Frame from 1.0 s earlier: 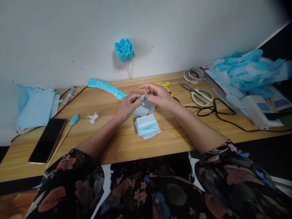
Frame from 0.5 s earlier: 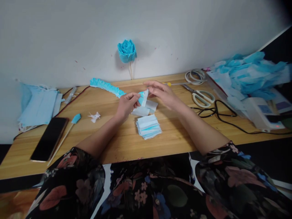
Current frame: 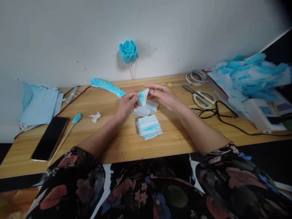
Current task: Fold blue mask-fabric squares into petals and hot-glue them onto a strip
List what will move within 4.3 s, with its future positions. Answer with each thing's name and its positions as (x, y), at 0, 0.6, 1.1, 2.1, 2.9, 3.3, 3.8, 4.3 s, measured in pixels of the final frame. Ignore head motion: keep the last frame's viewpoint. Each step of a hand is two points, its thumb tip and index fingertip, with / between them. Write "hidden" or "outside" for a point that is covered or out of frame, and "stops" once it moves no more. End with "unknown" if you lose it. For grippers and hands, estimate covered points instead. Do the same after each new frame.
right hand: (148, 92)/(143, 88) (146, 93)/(146, 93) (147, 92)/(146, 93) (146, 94)/(143, 96) (146, 95)/(143, 94) (147, 93)/(143, 95) (149, 91)/(143, 94) (150, 86)/(146, 83)

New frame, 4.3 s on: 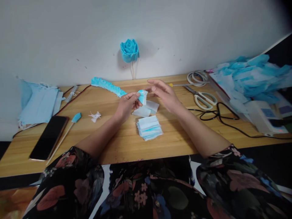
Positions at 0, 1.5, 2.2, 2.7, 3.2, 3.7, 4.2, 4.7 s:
left hand: (142, 91)/(139, 101) (142, 91)/(144, 100) (144, 95)/(142, 101) (143, 95)/(141, 100) (142, 91)/(142, 103) (147, 96)/(143, 101) (145, 95)/(141, 100) (144, 93)/(140, 100)
right hand: (151, 86)/(147, 83) (148, 97)/(143, 87) (149, 98)/(142, 87) (147, 97)/(142, 88) (148, 98)/(143, 88) (147, 99)/(141, 88) (147, 95)/(142, 87) (148, 96)/(143, 86)

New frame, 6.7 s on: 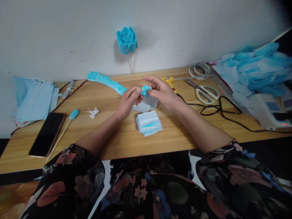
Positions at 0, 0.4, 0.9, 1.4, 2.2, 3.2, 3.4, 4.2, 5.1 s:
folded blue mask-fabric petal: (146, 91) (143, 91) (140, 90) (140, 90) (139, 89) (139, 88) (139, 88) (142, 90) (145, 87)
left hand: (142, 87)/(142, 97) (143, 88)/(139, 94) (139, 87)/(135, 93) (139, 86)/(134, 93) (140, 87)/(135, 93) (139, 85)/(135, 93) (140, 87)/(136, 92) (145, 90)/(140, 94) (145, 90)/(143, 95)
right hand: (145, 92)/(141, 80) (145, 90)/(141, 80) (151, 77)/(152, 82) (155, 75)/(160, 89) (144, 94)/(141, 95) (143, 94)/(141, 94) (144, 94)/(141, 96) (144, 92)/(146, 91) (146, 87)/(145, 75)

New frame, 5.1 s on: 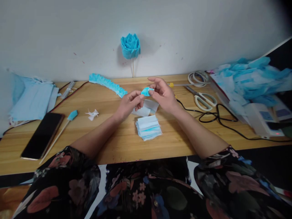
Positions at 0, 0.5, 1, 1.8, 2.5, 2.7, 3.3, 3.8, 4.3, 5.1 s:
folded blue mask-fabric petal: (146, 92) (144, 93) (143, 92) (144, 95) (144, 92) (144, 94) (148, 92) (148, 92) (144, 96) (136, 92)
left hand: (146, 94)/(144, 99) (142, 90)/(138, 96) (147, 94)/(142, 97) (145, 96)/(140, 99) (145, 97)/(140, 102) (146, 99)/(139, 102) (142, 91)/(141, 96) (146, 98)/(141, 102) (144, 97)/(141, 99) (136, 89)/(133, 95)
right hand: (147, 92)/(147, 80) (144, 96)/(144, 81) (145, 94)/(144, 80) (143, 98)/(141, 86) (147, 93)/(143, 83) (145, 96)/(142, 84) (148, 94)/(145, 82) (148, 94)/(144, 83) (144, 99)/(140, 86) (156, 81)/(158, 94)

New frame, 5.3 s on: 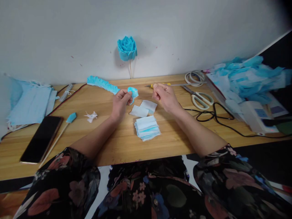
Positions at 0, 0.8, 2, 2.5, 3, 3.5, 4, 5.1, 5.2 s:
folded blue mask-fabric petal: (133, 92) (133, 93) (132, 92) (142, 97) (143, 98) (144, 95) (144, 97) (146, 100) (146, 100)
left hand: (132, 90)/(130, 96) (133, 90)/(130, 96) (132, 90)/(129, 96) (142, 98)/(139, 99) (141, 97)/(142, 99) (144, 99)/(142, 103) (143, 99)/(139, 106) (148, 103)/(144, 105) (148, 103)/(144, 105)
right hand: (152, 81)/(158, 97) (153, 82)/(155, 93) (202, 190)/(200, 191) (172, 110)/(164, 103) (144, 93)/(137, 88) (147, 90)/(144, 85) (148, 87)/(144, 89) (144, 94)/(144, 93) (144, 94)/(144, 93)

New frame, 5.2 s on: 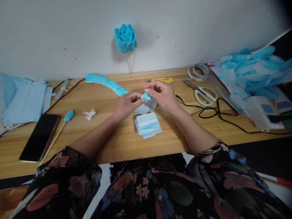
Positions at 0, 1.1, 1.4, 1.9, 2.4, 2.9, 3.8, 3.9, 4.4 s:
folded blue mask-fabric petal: (146, 97) (142, 88) (144, 88) (144, 90) (139, 85) (141, 87) (133, 79) (131, 77) (118, 76)
left hand: (149, 100)/(144, 101) (141, 92)/(137, 96) (141, 91)/(138, 99) (144, 95)/(139, 99) (141, 90)/(136, 96) (143, 92)/(138, 97) (131, 80)/(129, 90) (128, 76)/(126, 88) (112, 75)/(113, 86)
right hand: (144, 90)/(144, 89) (148, 83)/(147, 87) (149, 84)/(149, 88) (148, 85)/(148, 89) (146, 87)/(145, 91) (141, 94)/(147, 96) (167, 74)/(165, 77) (173, 75)/(173, 80) (169, 91)/(169, 90)

